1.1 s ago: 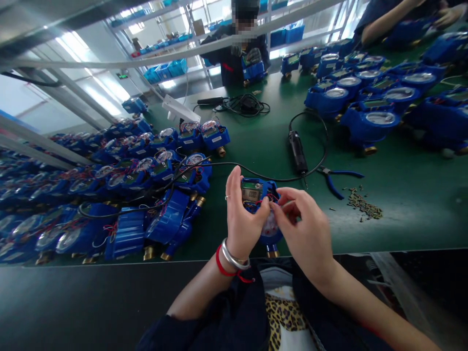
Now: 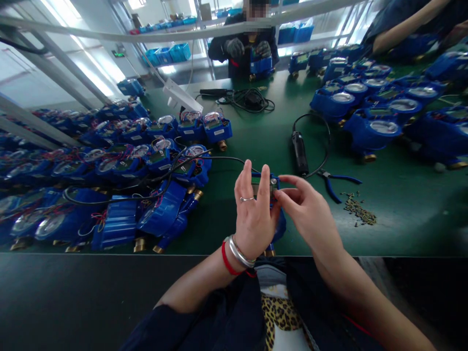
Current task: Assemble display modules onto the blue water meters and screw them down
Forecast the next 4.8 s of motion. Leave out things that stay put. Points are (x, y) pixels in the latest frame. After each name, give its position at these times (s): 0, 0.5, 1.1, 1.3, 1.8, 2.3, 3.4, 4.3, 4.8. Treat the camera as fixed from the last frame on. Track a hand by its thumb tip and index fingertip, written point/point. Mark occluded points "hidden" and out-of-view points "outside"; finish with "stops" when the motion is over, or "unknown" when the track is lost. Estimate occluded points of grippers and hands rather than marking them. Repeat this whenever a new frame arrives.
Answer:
blue LCD display module: (265, 188) (262, 184) (263, 185) (265, 183) (266, 185) (270, 182) (278, 182) (281, 181) (281, 178)
left hand: (277, 199)/(268, 166) (274, 202)/(266, 168) (270, 197)/(269, 187) (273, 198)/(271, 186) (277, 201)/(276, 185) (259, 215)/(245, 199) (250, 190)/(251, 180) (267, 197)/(270, 191) (261, 190)/(275, 171)
right hand: (275, 192)/(275, 183) (274, 189)/(275, 177) (278, 180)/(270, 170) (279, 180)/(272, 171) (274, 190)/(270, 178) (280, 185)/(276, 179) (288, 188)/(285, 179) (289, 188)/(287, 182) (290, 188)/(288, 183)

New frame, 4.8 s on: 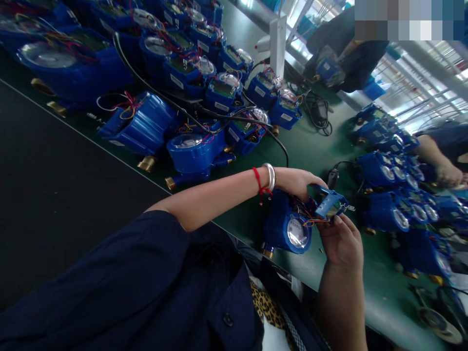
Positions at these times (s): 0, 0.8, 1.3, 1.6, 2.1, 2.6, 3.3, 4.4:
blue LCD display module: (330, 204) (326, 204) (325, 204) (325, 204) (322, 203) (322, 201) (320, 198) (320, 203)
left hand: (306, 201)/(330, 195) (304, 213)/(323, 210) (309, 208)/(310, 208) (302, 193)/(304, 193) (293, 190)/(301, 193) (291, 210)/(306, 200) (298, 198)/(303, 201) (306, 209)/(314, 177)
right hand: (333, 217)/(333, 212) (331, 216)/(331, 209) (331, 215)/(329, 209) (330, 215)/(327, 208) (329, 211)/(325, 206) stops

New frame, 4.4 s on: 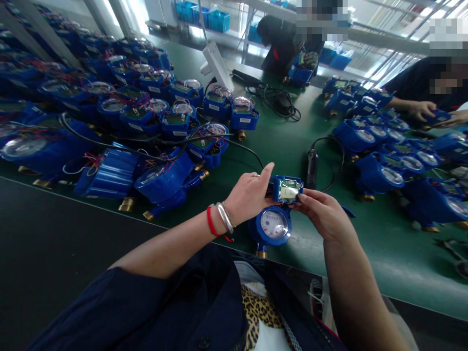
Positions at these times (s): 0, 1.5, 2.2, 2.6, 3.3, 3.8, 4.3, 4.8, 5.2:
left hand: (278, 200)/(274, 169) (273, 198)/(275, 186) (268, 212)/(258, 190) (282, 212)/(271, 202) (278, 204)/(276, 197) (286, 206)/(275, 195) (275, 202)/(278, 188) (277, 203)/(277, 203) (285, 213)/(278, 197)
right hand: (298, 196)/(293, 191) (299, 201)/(296, 197) (300, 201)/(295, 199) (300, 201)/(295, 198) (302, 201)/(298, 197) stops

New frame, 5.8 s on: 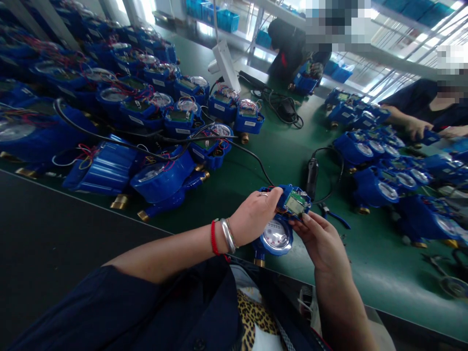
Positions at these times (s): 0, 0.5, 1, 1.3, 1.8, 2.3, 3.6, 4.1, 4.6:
left hand: (275, 207)/(284, 198) (281, 210)/(279, 207) (278, 210)/(277, 209) (279, 211)/(274, 209) (275, 212)/(272, 211) (276, 212)/(272, 212) (280, 210)/(272, 204) (273, 209)/(276, 188) (273, 206)/(274, 195)
right hand: (303, 216)/(300, 211) (303, 217)/(301, 213) (302, 215)/(300, 210) (301, 213)/(299, 208) (300, 211)/(297, 206) stops

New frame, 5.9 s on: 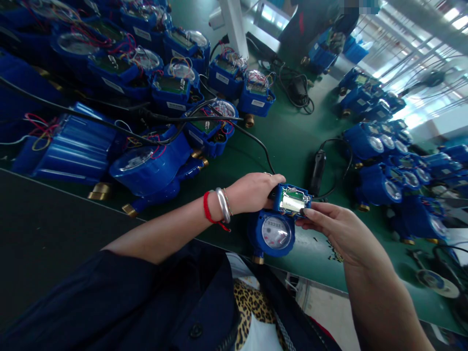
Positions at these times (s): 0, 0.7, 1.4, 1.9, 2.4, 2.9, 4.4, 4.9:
left hand: (277, 203)/(287, 182) (277, 206)/(292, 184) (279, 207)/(283, 186) (276, 213)/(289, 183) (279, 209)/(281, 191) (278, 203)/(278, 196) (273, 204)/(274, 194) (277, 208)/(298, 179)

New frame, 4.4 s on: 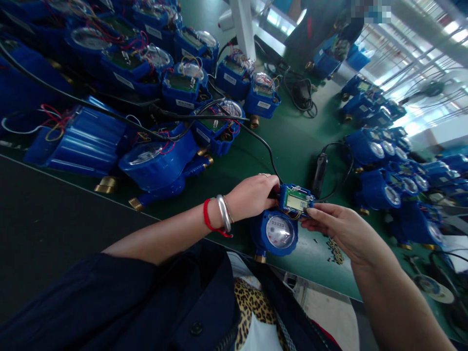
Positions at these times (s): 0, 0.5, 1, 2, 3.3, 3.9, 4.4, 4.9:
left hand: (278, 203)/(278, 194) (283, 207)/(304, 179) (290, 209)/(308, 202) (280, 202)/(310, 191) (279, 201)/(306, 190) (278, 200)/(311, 181) (281, 200)/(314, 171) (277, 203)/(303, 158)
right hand: (305, 209)/(299, 212) (303, 204)/(299, 209) (304, 204)/(300, 209) (305, 201)/(302, 211) (310, 206)/(301, 216) (303, 210)/(311, 185) (288, 208)/(295, 179) (286, 204)/(288, 183)

